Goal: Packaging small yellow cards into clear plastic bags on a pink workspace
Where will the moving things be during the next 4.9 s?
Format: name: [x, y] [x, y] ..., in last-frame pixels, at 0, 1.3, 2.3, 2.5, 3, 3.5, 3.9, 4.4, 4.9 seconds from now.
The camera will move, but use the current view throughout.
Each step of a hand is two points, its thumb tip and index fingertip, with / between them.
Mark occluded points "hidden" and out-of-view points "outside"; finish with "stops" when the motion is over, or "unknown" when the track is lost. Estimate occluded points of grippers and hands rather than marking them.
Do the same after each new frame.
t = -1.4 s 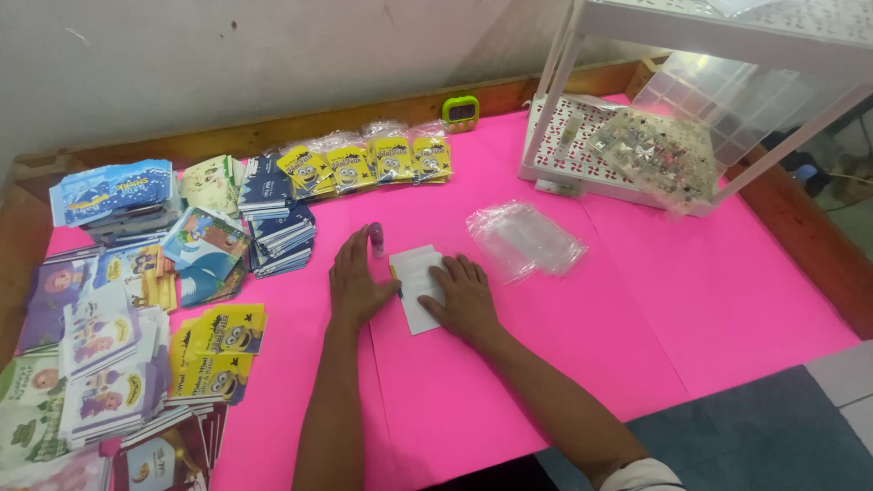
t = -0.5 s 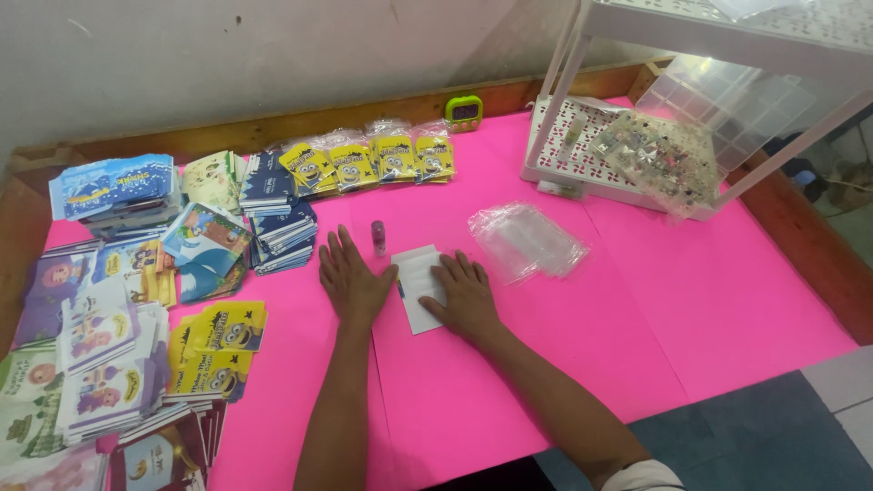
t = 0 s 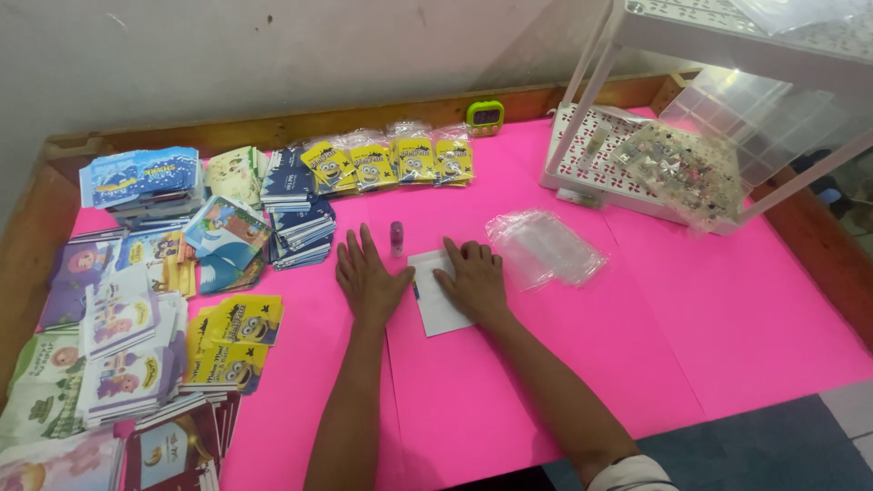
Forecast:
left hand: [413, 272]/[362, 226] [410, 273]/[419, 270] [407, 279]/[418, 271] [408, 286]/[419, 272] [412, 295]/[420, 274] [414, 291]/[418, 271] [413, 290]/[423, 268] [410, 291]/[424, 273] [421, 287]/[416, 267]
right hand: [437, 271]/[447, 241] [440, 275]/[452, 262] [429, 282]/[434, 265] [429, 282]/[434, 264] [430, 282]/[435, 265] [455, 339]/[439, 289] [454, 336]/[439, 291] [446, 317]/[441, 289] [454, 269]/[453, 245]

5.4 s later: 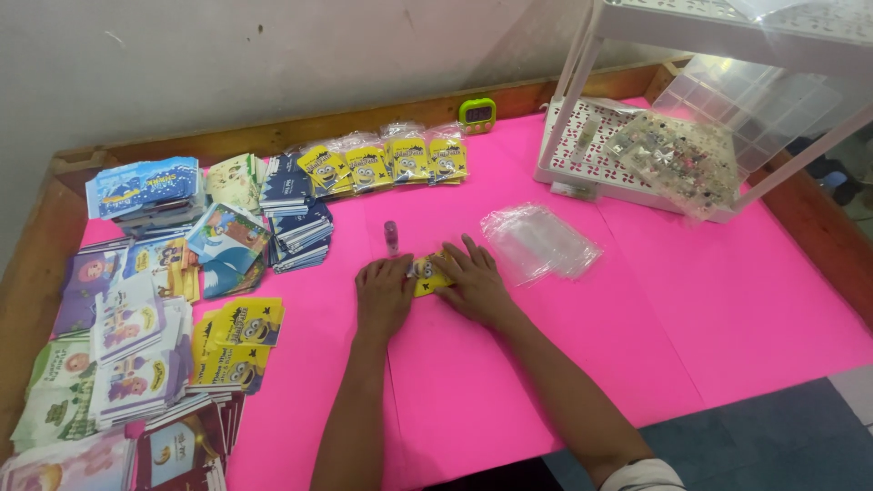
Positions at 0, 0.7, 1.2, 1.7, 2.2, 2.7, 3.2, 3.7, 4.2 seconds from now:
yellow Minion card envelope: [431, 276] [434, 288] [436, 291] [436, 292] [436, 294] [438, 299] [438, 304] [445, 293] [431, 277]
left hand: [412, 279]/[410, 258] [418, 284]/[415, 271] [422, 287]/[416, 275] [424, 289]/[413, 282] [419, 284]/[418, 275] [418, 292]/[415, 283] [419, 296]/[416, 289] [423, 279]/[417, 284] [420, 278]/[416, 281]
right hand: [434, 291]/[433, 256] [443, 285]/[444, 268] [443, 287]/[442, 272] [444, 283]/[450, 276] [449, 284]/[456, 273] [446, 290]/[453, 280] [451, 292]/[453, 288] [453, 276]/[450, 277] [455, 265]/[446, 252]

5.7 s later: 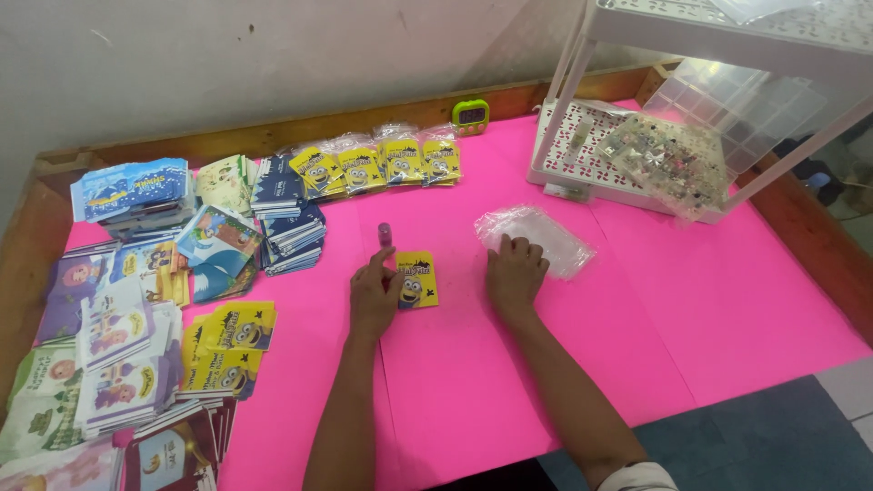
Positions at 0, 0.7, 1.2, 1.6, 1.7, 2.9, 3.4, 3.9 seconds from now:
yellow Minion card envelope: [416, 280] [418, 284] [415, 284] [422, 290] [421, 291] [421, 297] [419, 270] [413, 252]
clear plastic bag: hidden hidden [430, 294] [433, 292] [435, 293] [453, 310] [429, 311] [449, 322]
left hand: [398, 275]/[394, 253] [402, 281]/[412, 274] [412, 276]/[409, 276] [415, 282]/[413, 284] [416, 283]/[414, 284] [422, 284]/[413, 293] [410, 277]/[414, 271] [393, 272]/[401, 256]
right hand: [492, 251]/[505, 241] [465, 257]/[465, 253] [419, 294]/[418, 286] [439, 275]/[441, 249] [440, 276]/[440, 249] [432, 295]/[432, 284] [437, 287]/[434, 288] [428, 300]/[429, 298]

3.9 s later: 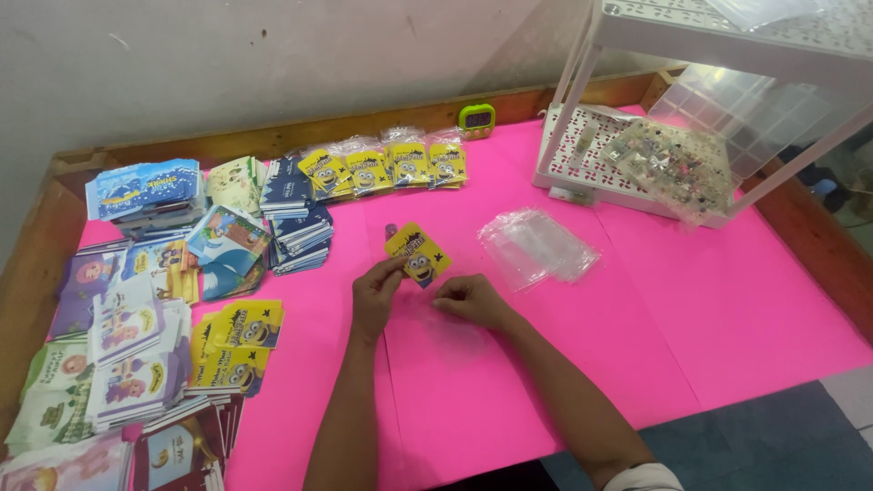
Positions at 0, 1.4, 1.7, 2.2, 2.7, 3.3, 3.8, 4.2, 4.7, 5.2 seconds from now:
yellow Minion card envelope: [419, 255] [412, 280] [416, 274] [417, 280] [426, 284] [446, 307] [436, 306] [436, 303] [440, 309] [441, 301]
clear plastic bag: [454, 325] [454, 320] [453, 318] [453, 316] [456, 322] [451, 315] [439, 308] [439, 304] [441, 308] [440, 297]
left hand: [400, 275]/[407, 259] [407, 293]/[414, 277] [410, 279]/[407, 253] [411, 280]/[404, 245] [410, 275]/[408, 258] [426, 283]/[427, 280] [421, 278]/[424, 275] [425, 282]/[424, 273] [429, 290]/[428, 281] [426, 284]/[422, 273]
right hand: [433, 303]/[434, 301] [439, 293]/[438, 288] [441, 287]/[440, 287] [441, 285]/[442, 274] [438, 308]/[436, 260] stops

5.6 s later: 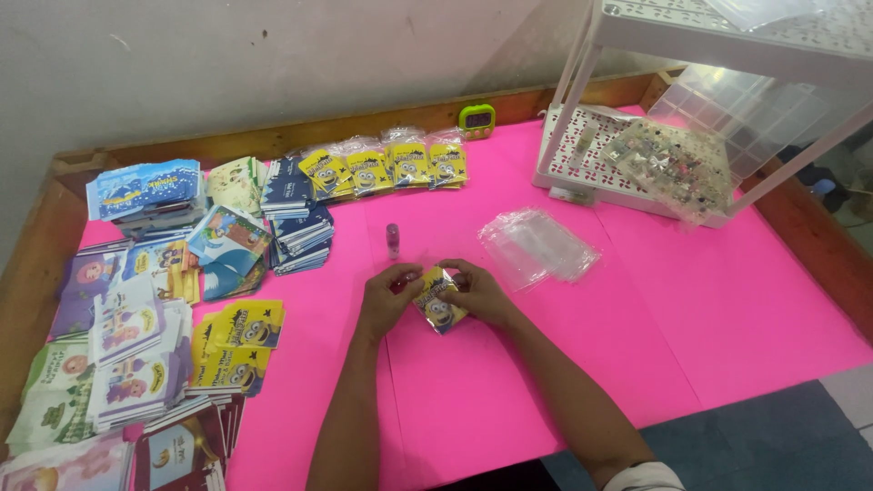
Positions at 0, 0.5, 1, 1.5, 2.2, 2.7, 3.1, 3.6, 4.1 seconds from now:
yellow Minion card envelope: [441, 299] [437, 299] [425, 289] [432, 270] [450, 238] [449, 193] [449, 160] stops
clear plastic bag: [438, 293] [434, 294] [421, 283] [429, 264] [450, 233] [450, 187] [450, 155] stops
left hand: [426, 282]/[421, 268] [419, 280]/[421, 271] [401, 267]/[389, 249] [413, 276]/[394, 243] [408, 273]/[398, 248] [416, 280]/[418, 270] [414, 279]/[417, 271] [414, 280]/[417, 273] [372, 267]/[370, 261]
right hand: [436, 301]/[434, 265] [438, 298]/[435, 266] [446, 292]/[445, 283] [443, 284]/[447, 275] [460, 263]/[468, 257] [459, 222]/[454, 211] [453, 190]/[454, 176] [437, 190]/[446, 166] [442, 227]/[439, 224]

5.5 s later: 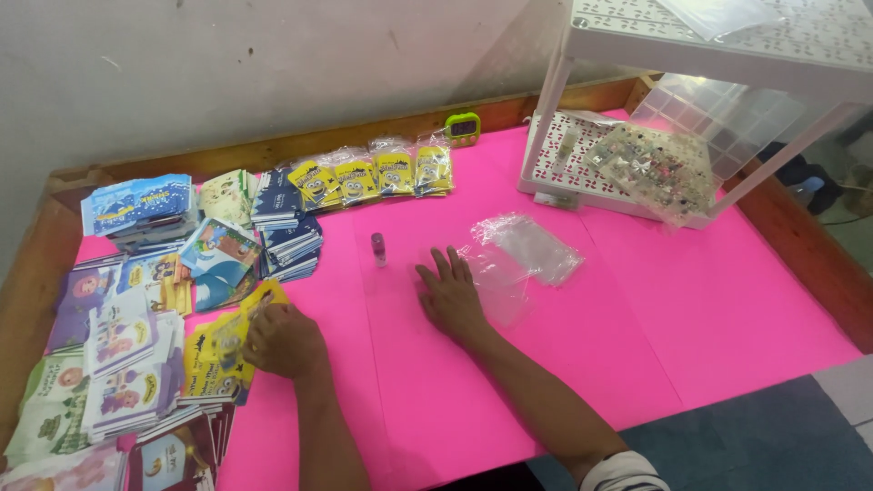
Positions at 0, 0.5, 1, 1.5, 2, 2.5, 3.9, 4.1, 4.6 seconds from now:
yellow Minion card envelope: [262, 311] [397, 305] [414, 314] [405, 318] [403, 314] [408, 317] [398, 314] [398, 316] [393, 325]
purple glue stick: [379, 250] [379, 250] [379, 250] [379, 250] [379, 250] [379, 250] [374, 259] [389, 263] [426, 275]
left hand: [286, 312]/[280, 315] [355, 297]/[357, 295] [383, 295]/[377, 282] [390, 302]/[383, 279] [381, 287]/[379, 283] [397, 285]/[391, 289] [383, 261]/[367, 248] [399, 266]/[383, 248] [433, 283]/[431, 264]
right hand: [422, 292]/[419, 267] [432, 279]/[420, 262] [431, 286]/[430, 268] [431, 284]/[430, 280] [427, 291]/[424, 287] [431, 287]/[427, 284] [421, 298]/[432, 298] [406, 319]/[411, 317] [408, 334]/[409, 330]

